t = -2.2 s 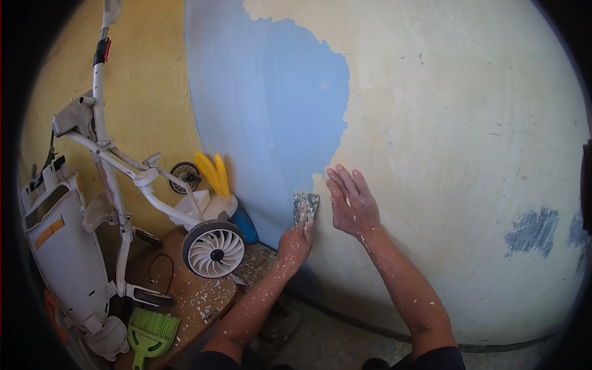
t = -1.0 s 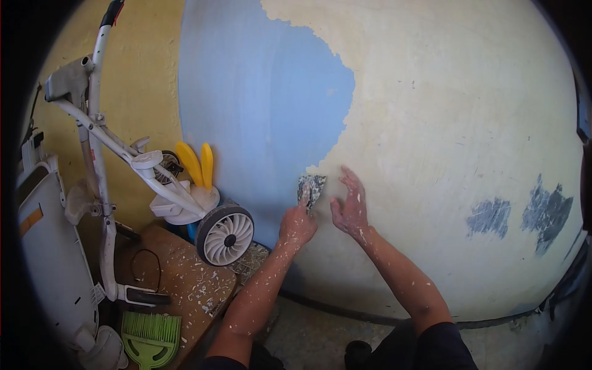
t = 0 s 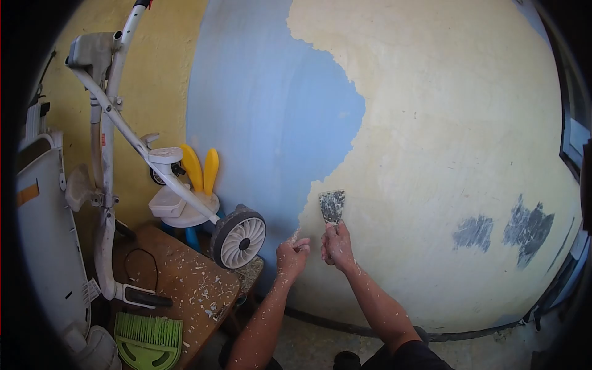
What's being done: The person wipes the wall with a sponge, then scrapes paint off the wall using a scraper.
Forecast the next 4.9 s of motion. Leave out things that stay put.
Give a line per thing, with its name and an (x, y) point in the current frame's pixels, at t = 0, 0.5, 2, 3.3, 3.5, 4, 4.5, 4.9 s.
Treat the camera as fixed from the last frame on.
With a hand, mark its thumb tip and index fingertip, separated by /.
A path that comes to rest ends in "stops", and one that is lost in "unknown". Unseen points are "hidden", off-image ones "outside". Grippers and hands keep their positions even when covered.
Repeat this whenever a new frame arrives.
paint-flecked metal scraper: (332, 216) (329, 200) (338, 186) (344, 191) (344, 176) (355, 176) (350, 193) (347, 196)
left hand: (307, 248)/(298, 230) (306, 254)/(298, 241) (308, 261)/(299, 261) (307, 268)/(298, 267) (309, 269)/(299, 267) (311, 270)/(302, 265) (316, 273)/(306, 269) (314, 269)/(307, 268)
right hand: (327, 223)/(329, 228) (322, 209)/(326, 215) (333, 195)/(335, 200) (336, 191)/(338, 194) (339, 189)/(342, 192) (347, 187)/(349, 191) (341, 195)/(343, 197) (339, 197)/(340, 199)

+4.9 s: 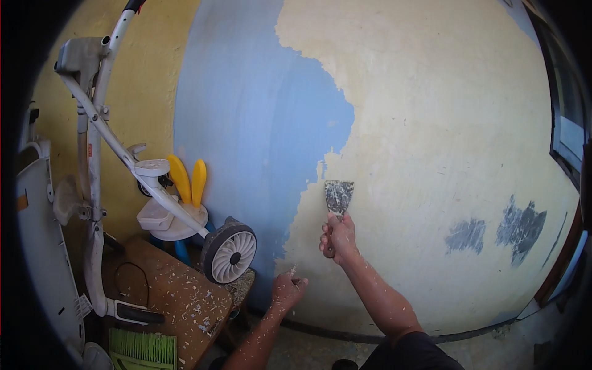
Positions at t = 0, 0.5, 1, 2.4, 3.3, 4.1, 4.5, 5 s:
paint-flecked metal scraper: (338, 205) (331, 187) (333, 200) (353, 179) (357, 137) (358, 150) (357, 130) (358, 148)
left hand: (307, 280)/(299, 279) (309, 288)/(301, 287) (306, 284)/(298, 283) (309, 286)/(301, 285) (307, 288)/(300, 286) stops
right hand: (329, 207)/(331, 209) (323, 199)/(325, 201) (325, 209)/(328, 211) (345, 179)/(348, 182) (352, 145)/(354, 148) (349, 151)/(352, 153) (349, 139)/(354, 141) (348, 147)/(349, 148)

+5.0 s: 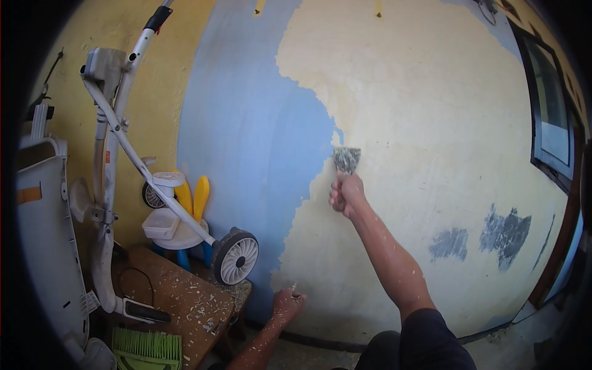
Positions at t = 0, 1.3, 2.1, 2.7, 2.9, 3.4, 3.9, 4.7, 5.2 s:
paint-flecked metal scraper: (346, 168) (352, 157) (336, 169) (335, 169) (336, 171) (336, 155) (341, 178) (342, 152) (342, 167)
right hand: (338, 167)/(339, 169) (346, 161)/(349, 161) (330, 178)/(332, 178) (329, 174)/(331, 175) (328, 175)/(329, 175) (331, 167)/(333, 169) (331, 180)/(334, 181) (336, 162)/(339, 163) (335, 166)/(338, 167)

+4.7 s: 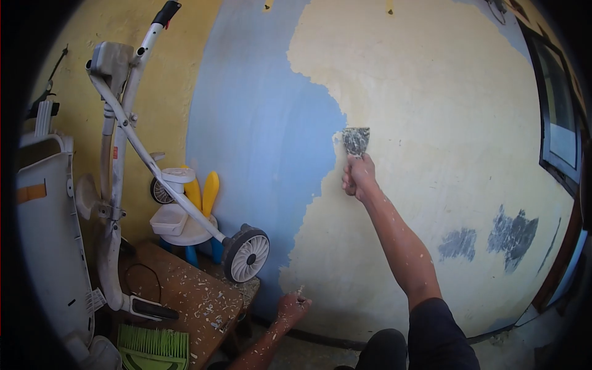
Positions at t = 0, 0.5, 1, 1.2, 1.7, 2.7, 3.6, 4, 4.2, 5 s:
paint-flecked metal scraper: (355, 149) (355, 164) (348, 152) (340, 187) (326, 263) (315, 220) (319, 216) (320, 195) (320, 210) (332, 268)
left hand: (309, 299)/(302, 298) (312, 302)/(305, 301) (312, 304)/(305, 293) (311, 305)/(305, 298) (339, 269)/(321, 265) (323, 225)/(307, 208) (324, 221)/(309, 203) (326, 207)/(310, 190) (325, 218)/(311, 201) (338, 269)/(322, 263)
right hand: (348, 160)/(352, 161) (348, 163)/(351, 164) (342, 163)/(345, 166) (336, 196)/(338, 201) (328, 285)/(337, 266) (336, 303)/(332, 292) (331, 314)/(323, 303) (334, 318)/(325, 307) (337, 319)/(328, 308) (338, 291)/(336, 275)

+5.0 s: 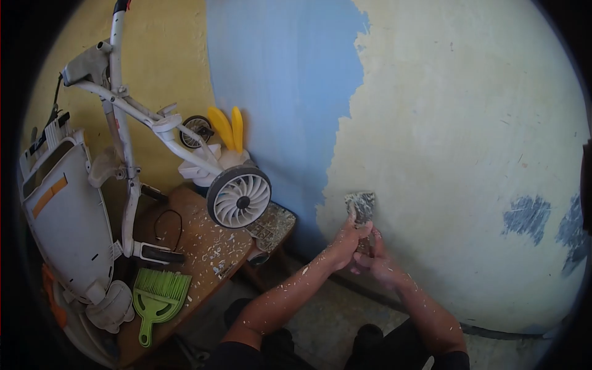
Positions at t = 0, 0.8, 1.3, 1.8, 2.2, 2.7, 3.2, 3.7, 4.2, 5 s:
paint-flecked metal scraper: (361, 216) (336, 213) (330, 207) (328, 207) (327, 208) (330, 211) (330, 211) (328, 207) (319, 205) (315, 209)
left hand: (368, 220)/(355, 208) (343, 217)/(333, 208) (336, 210)/(337, 214) (335, 211)/(334, 217) (333, 209)/(332, 215) (334, 214)/(333, 221) (332, 214)/(329, 219) (331, 211)/(329, 216) (327, 208)/(328, 214) (322, 213)/(324, 221)
right hand: (357, 251)/(366, 226) (329, 233)/(340, 221) (328, 221)/(326, 219) (332, 220)/(326, 221) (332, 220)/(326, 223) (331, 220)/(324, 225) (329, 224)/(323, 225) (328, 222)/(323, 222) (324, 219)/(317, 220) (322, 223)/(317, 225)

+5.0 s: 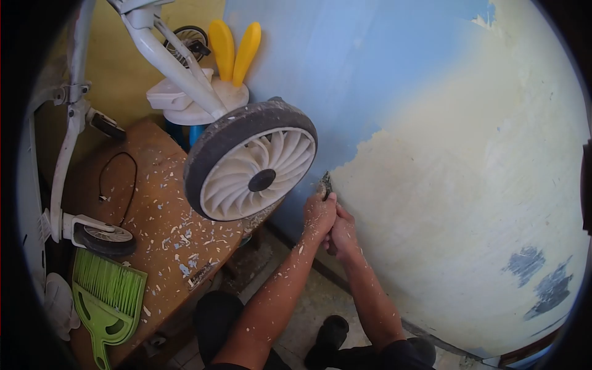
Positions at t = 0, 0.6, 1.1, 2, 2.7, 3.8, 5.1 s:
paint-flecked metal scraper: (327, 189) (325, 198) (315, 198) (313, 206) (308, 194) (342, 248) (315, 223)
left hand: (335, 196)/(332, 205) (329, 201)/(324, 208) (322, 206)/(319, 212) (314, 208)/(312, 211) (316, 200)/(312, 200) (307, 231)/(305, 232) (323, 226)/(328, 229)
right hand: (333, 210)/(323, 209) (325, 214)/(318, 209) (319, 217)/(312, 216) (314, 216)/(305, 217) (315, 208)/(306, 209) (343, 261)/(344, 244) (324, 233)/(317, 235)

